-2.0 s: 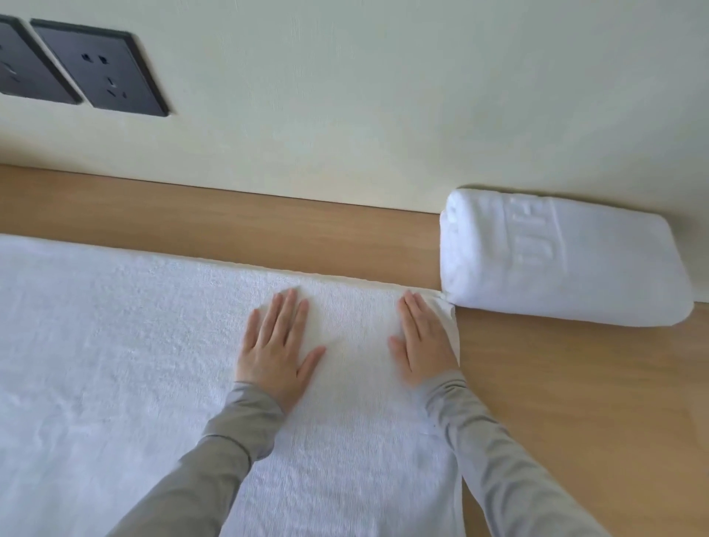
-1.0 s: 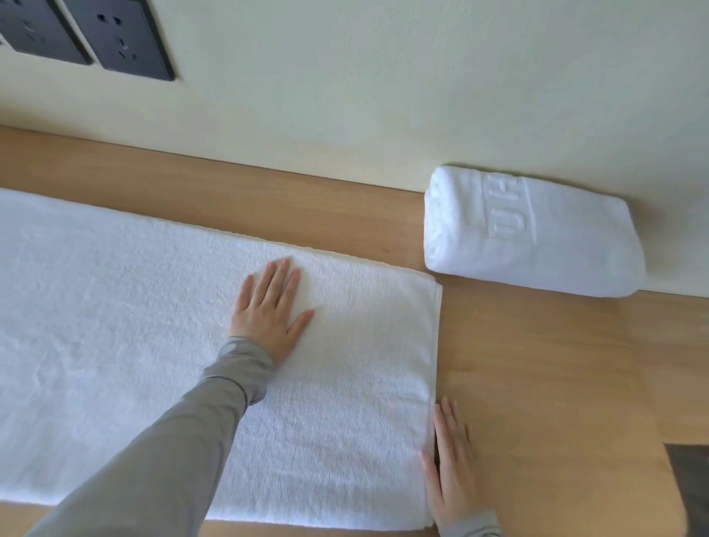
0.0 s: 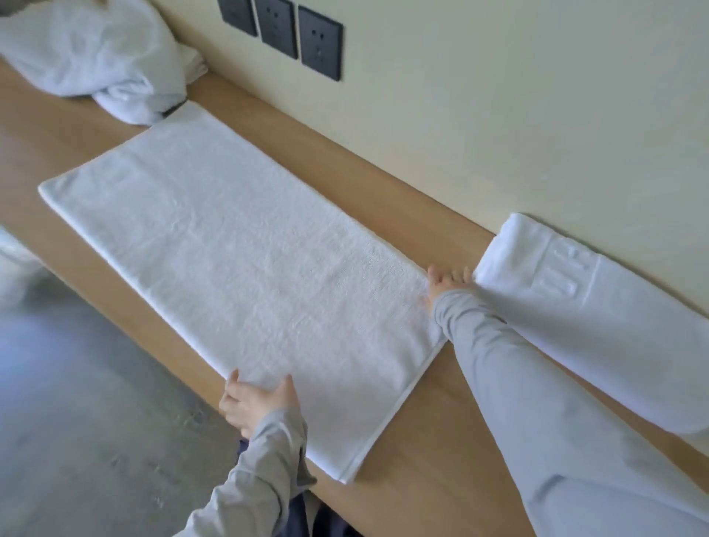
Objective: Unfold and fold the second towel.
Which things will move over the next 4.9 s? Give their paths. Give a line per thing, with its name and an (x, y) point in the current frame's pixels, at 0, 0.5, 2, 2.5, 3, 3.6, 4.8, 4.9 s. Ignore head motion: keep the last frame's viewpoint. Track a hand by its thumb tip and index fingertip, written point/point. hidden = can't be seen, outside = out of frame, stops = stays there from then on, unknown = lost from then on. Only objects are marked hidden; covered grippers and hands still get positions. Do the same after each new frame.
white hotel towel: (249, 266) (262, 276) (236, 246) (175, 216) (168, 200) (175, 198) (178, 201) (178, 203)
left hand: (286, 379)/(235, 376) (318, 428)/(317, 446) (173, 296)/(162, 320) (41, 218)/outside (18, 156)/(35, 188) (49, 169)/(39, 187) (104, 170)/(99, 176) (102, 170)/(99, 177)
right hand: (427, 297)/(435, 262) (433, 299)/(442, 279) (354, 193)/(350, 176) (246, 76)/(254, 86) (187, 65)/(196, 76) (200, 93)/(210, 102) (158, 140)/(157, 136) (158, 140)/(159, 136)

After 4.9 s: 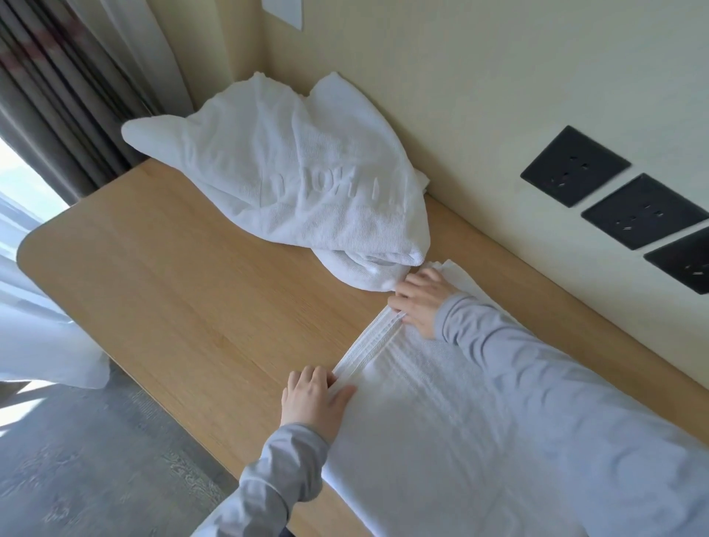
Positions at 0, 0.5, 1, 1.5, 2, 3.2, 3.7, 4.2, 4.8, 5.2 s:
white hotel towel: (449, 426) (454, 428) (454, 421) (454, 421) (454, 421) (436, 436) (529, 476) (531, 486) stops
left hand: (349, 375)/(333, 374) (340, 379)/(327, 378) (385, 406)/(362, 363) (385, 397)/(359, 359) (385, 401)/(362, 352) (377, 475)/(357, 490) (462, 403)/(432, 387) (524, 426)/(496, 385) (493, 455)/(470, 402) outside/(445, 484)
right hand: (400, 315)/(394, 305) (401, 327)/(409, 306) (418, 342)/(410, 305) (403, 434)/(392, 388) (494, 405)/(509, 369) (500, 344)/(525, 319) (617, 464)/(646, 459) (601, 505)/(601, 478) outside/(595, 505) outside

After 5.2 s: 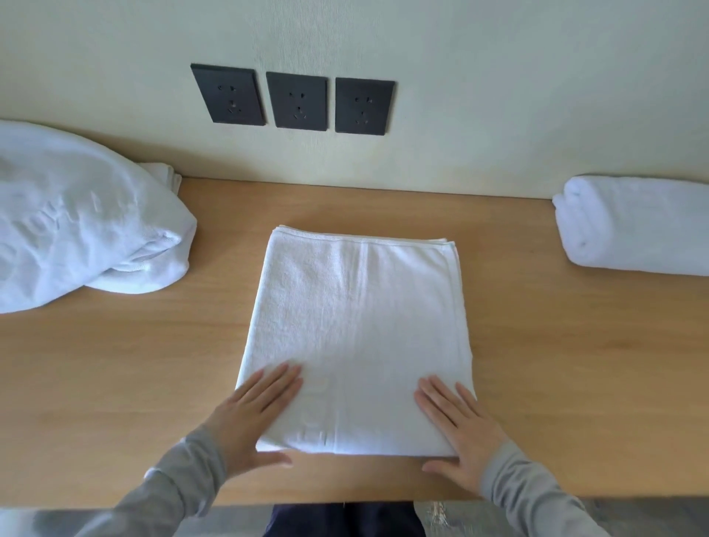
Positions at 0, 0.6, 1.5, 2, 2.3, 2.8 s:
white hotel towel: (360, 338) (360, 341) (367, 263) stops
left hand: (295, 466)/(295, 381) (267, 438)/(274, 404) (282, 202)/(282, 221) (282, 223)/(267, 224) (377, 254)/(361, 221) (336, 251)/(321, 214)
right hand: (419, 470)/(419, 393) (439, 427)/(441, 392) (437, 228)/(452, 225) (430, 234)/(451, 231) (433, 224)/(453, 208) (411, 256)/(425, 231)

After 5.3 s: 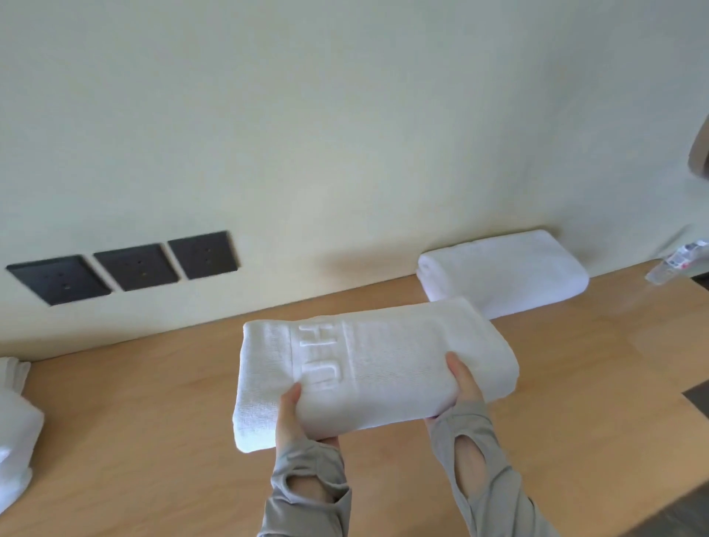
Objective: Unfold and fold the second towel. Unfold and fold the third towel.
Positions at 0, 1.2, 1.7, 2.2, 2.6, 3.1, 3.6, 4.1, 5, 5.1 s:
white hotel towel: (374, 369) (513, 257) (505, 259) (505, 264) (514, 255) stops
left hand: (305, 379)/(307, 386) (479, 265)/(469, 287) (454, 242)/(438, 261) (456, 248)/(425, 253) (516, 253)/(496, 231) (488, 242)/(468, 226) (338, 248)/(307, 230) unknown

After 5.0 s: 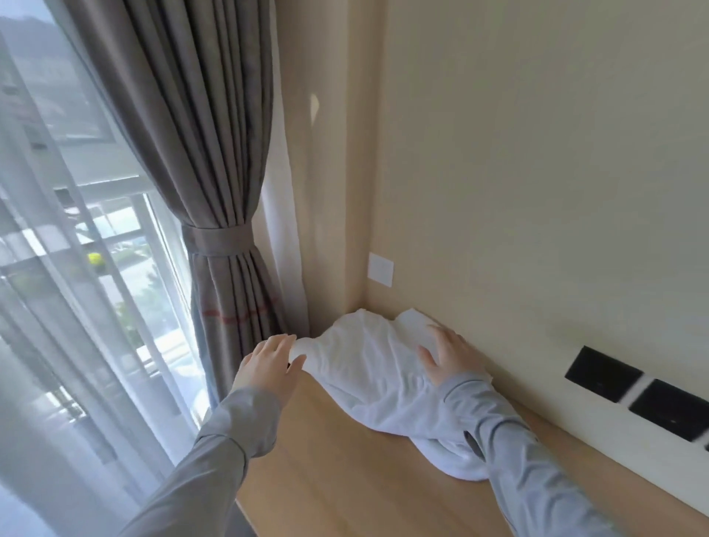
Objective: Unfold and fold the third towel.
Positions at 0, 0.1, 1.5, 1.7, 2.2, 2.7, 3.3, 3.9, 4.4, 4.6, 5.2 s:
white towel with embossed Hotel logo: (388, 382) (388, 382) (399, 384) (400, 377) (409, 355) (602, 462) outside outside outside outside outside
left hand: (300, 349)/(293, 327) (306, 354)/(300, 334) (419, 309)/(414, 305) (420, 295)/(417, 294) (409, 255)/(396, 263) (613, 283)/(572, 291) outside/(649, 513) outside (549, 478)/(524, 477) (521, 478)/(497, 479) (538, 523)/(509, 523)
right hand: (420, 344)/(429, 322) (422, 357)/(433, 339) (450, 411)/(470, 433) (451, 405)/(466, 424) (481, 402)/(498, 404) outside outside unknown

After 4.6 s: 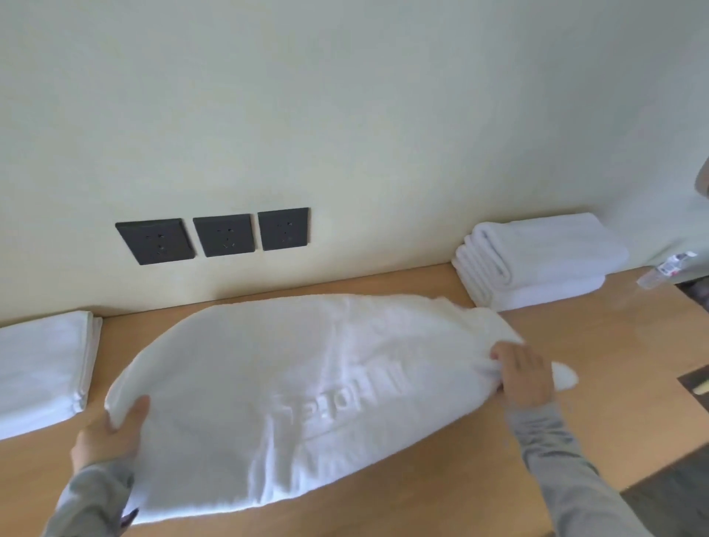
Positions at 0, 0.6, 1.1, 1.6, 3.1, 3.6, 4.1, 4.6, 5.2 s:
white towel with embossed Hotel logo: (316, 399) (343, 395) (355, 410) (343, 390) (320, 375) stops
left hand: (141, 400)/(126, 419) (179, 419)/(161, 442) (177, 447)/(151, 464) (165, 405)/(148, 377) (180, 343)/(191, 356) (186, 346)/(194, 353) (186, 352)/(196, 357) (186, 351)/(195, 358) (188, 347)/(194, 361)
right hand: (504, 360)/(493, 347) (428, 381)/(427, 356) (392, 371)/(394, 341) (264, 382)/(263, 358) (194, 344)/(191, 330) (202, 344)/(190, 332) (200, 336)/(203, 335) stops

